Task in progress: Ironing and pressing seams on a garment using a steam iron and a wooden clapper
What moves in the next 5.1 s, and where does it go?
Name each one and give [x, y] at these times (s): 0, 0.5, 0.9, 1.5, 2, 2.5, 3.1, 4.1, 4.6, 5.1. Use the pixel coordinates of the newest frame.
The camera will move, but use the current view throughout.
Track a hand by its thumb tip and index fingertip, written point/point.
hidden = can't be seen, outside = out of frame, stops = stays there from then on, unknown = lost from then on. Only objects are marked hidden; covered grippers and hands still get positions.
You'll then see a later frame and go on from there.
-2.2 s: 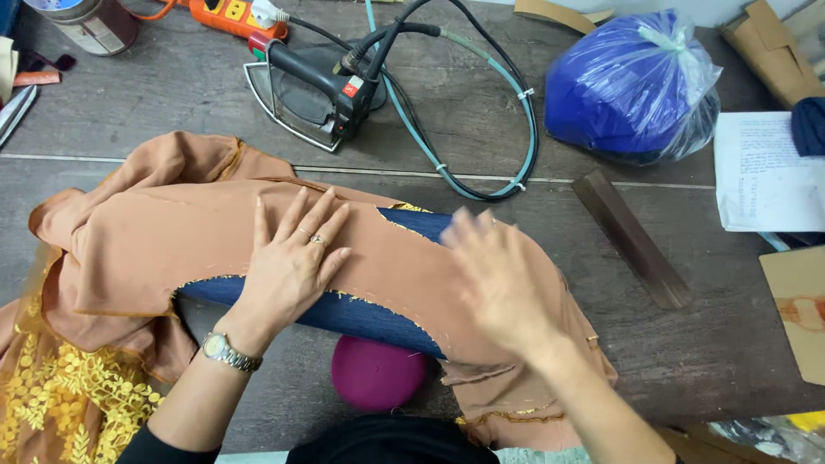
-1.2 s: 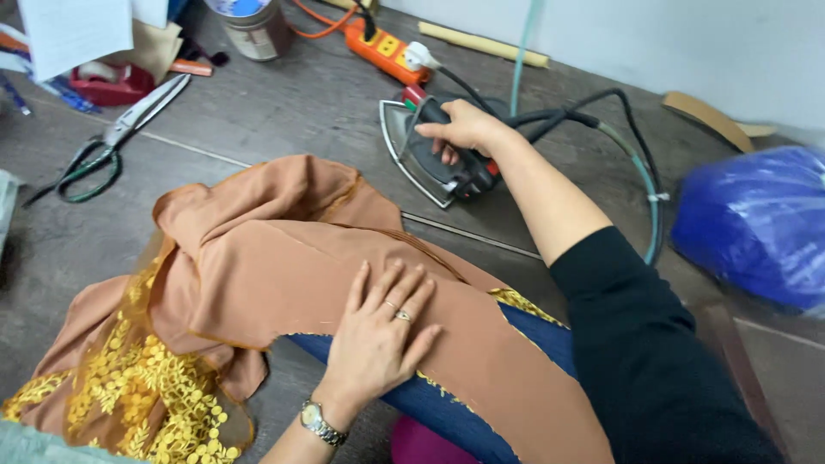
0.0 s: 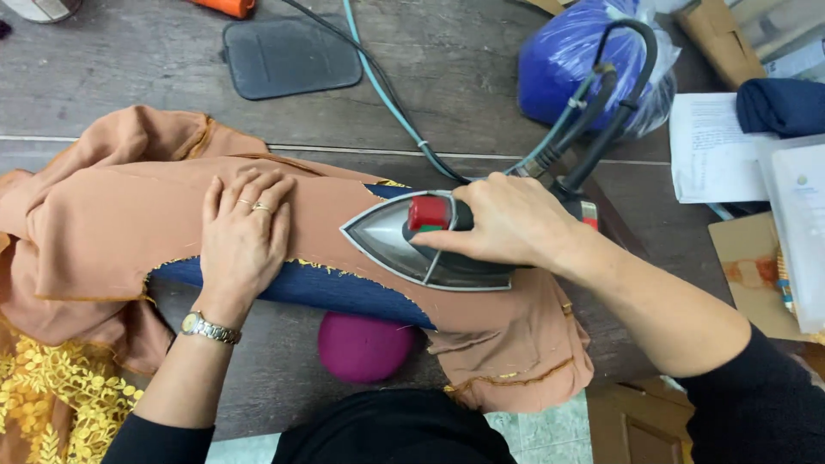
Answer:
steam iron: [451, 245] [599, 281] [547, 166] [287, 67] stops
brown dress with gold embroidery: [232, 226] [232, 226] [232, 226] [232, 226] [232, 226] [288, 199] [309, 197] [474, 77] [409, 146] [341, 218]
left hand: [287, 206]/[294, 179] [289, 205]/[292, 178] [292, 207]/[288, 176] [286, 200]/[281, 169] [301, 217]/[296, 185] [194, 259]/[191, 197] [276, 273]/[282, 224] [64, 75]/[83, 57] unknown
right hand: [416, 244]/[461, 230] [595, 244]/[623, 274] [528, 118]/[559, 143] [240, 33]/[264, 35] [460, 134]/[462, 116] [442, 399]/[488, 375] [511, 430]/[516, 417] unknown

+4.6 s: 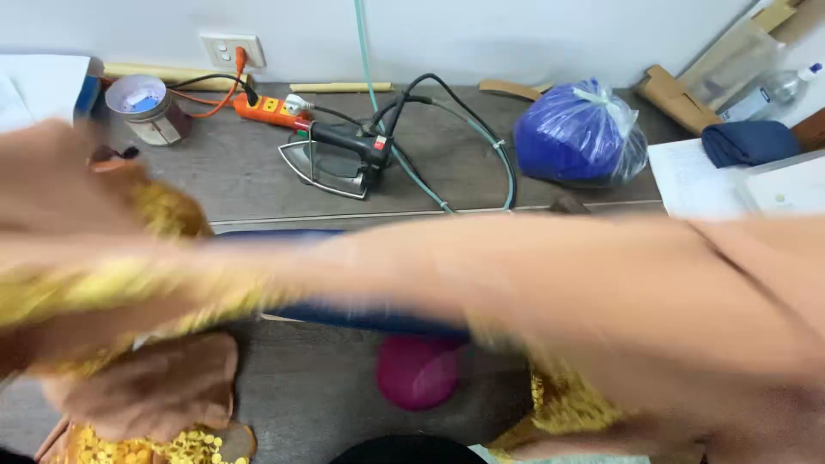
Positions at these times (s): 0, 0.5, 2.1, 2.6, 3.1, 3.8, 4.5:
brown dress with gold embroidery: [435, 210] [385, 273] [382, 301] [384, 310] [380, 303] [374, 293] [376, 309]

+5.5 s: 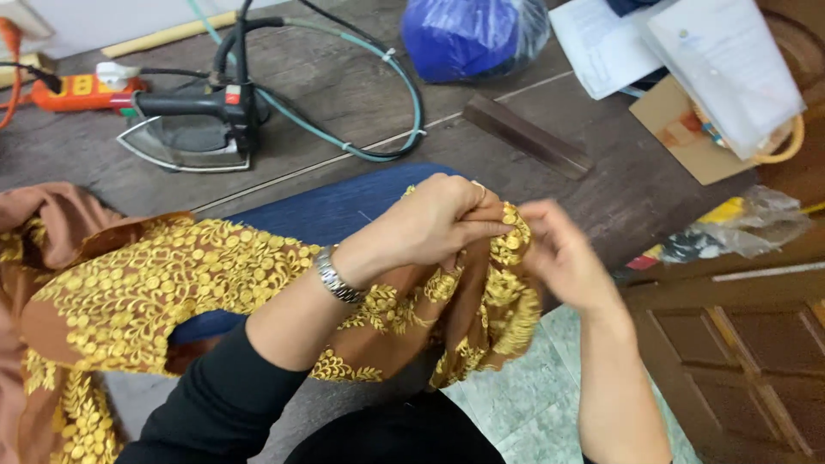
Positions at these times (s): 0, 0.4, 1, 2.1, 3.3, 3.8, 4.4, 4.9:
brown dress with gold embroidery: [277, 284] [345, 288] [395, 230] [400, 259] [385, 263] [395, 258] [399, 253] [406, 251]
left hand: [502, 222]/[496, 230] [477, 152]/[398, 161] [399, 137]/[361, 171] [331, 277]/[314, 270] [354, 210]/[325, 222] [366, 205]/[350, 202] [365, 196]/[354, 193] [375, 211]/[364, 205]
right hand: [524, 249]/[514, 223] [514, 351]/[507, 352] [537, 127]/[548, 115] [514, 174]/[517, 186] [488, 166]/[475, 155] [493, 174]/[480, 162] [465, 185]/[445, 168] [497, 199]/[498, 200]

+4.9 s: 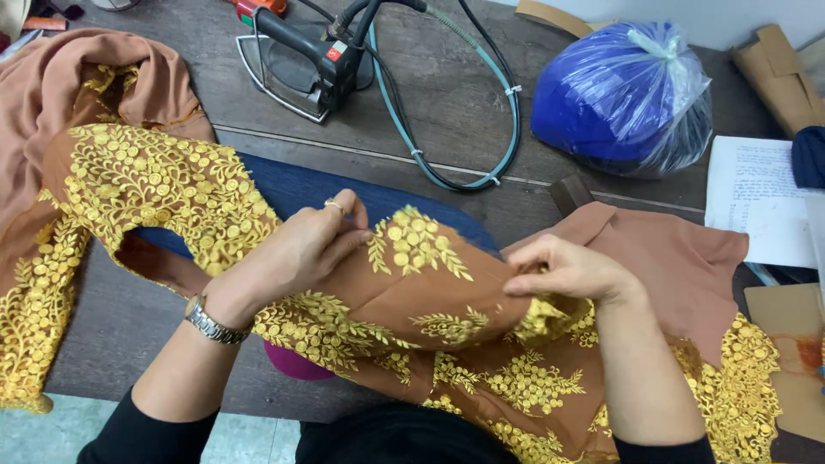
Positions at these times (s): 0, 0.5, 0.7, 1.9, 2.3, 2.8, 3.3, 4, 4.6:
steam iron: [298, 66] [298, 66] [298, 66] [298, 66] [298, 66] [298, 66] [298, 66] [281, 63] [340, 79]
brown dress with gold embroidery: [374, 290] [368, 283] [366, 283] stops
left hand: [365, 234]/[359, 222] [358, 220]/[350, 204] [325, 226]/[307, 217] [353, 294]/[328, 226] [355, 270]/[344, 217] [402, 272]/[397, 217] [401, 279]/[408, 224] [343, 238]/[348, 193] [346, 232]/[351, 191]
right hand: [505, 297]/[506, 300] [482, 247]/[493, 242] [462, 231]/[461, 214] [400, 243]/[380, 205] [445, 228]/[436, 186] [452, 243]/[452, 202] [422, 274]/[433, 225] [300, 71]/[305, 40] [303, 27]/[336, 49]

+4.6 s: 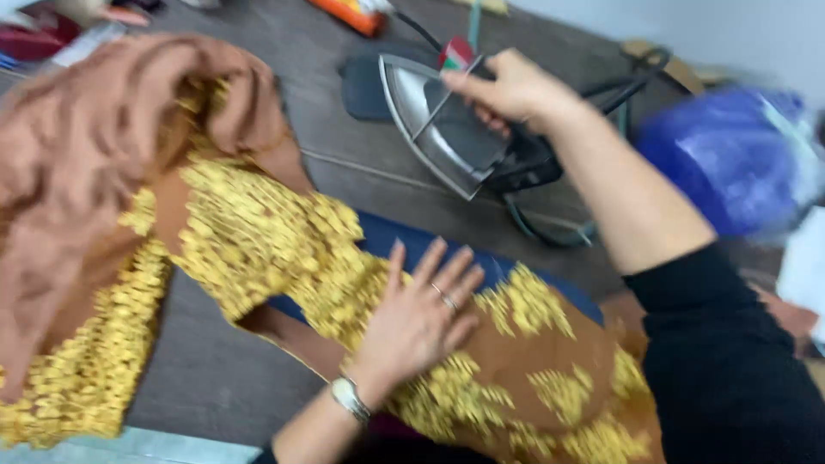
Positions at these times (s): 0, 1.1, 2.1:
steam iron: [467, 131] [671, 455] [601, 395]
left hand: [484, 318]/[485, 269] [492, 349]/[508, 301] [424, 334]/[422, 282]
right hand: [443, 77]/[472, 102] [654, 419]/[657, 422] [577, 357]/[592, 351]

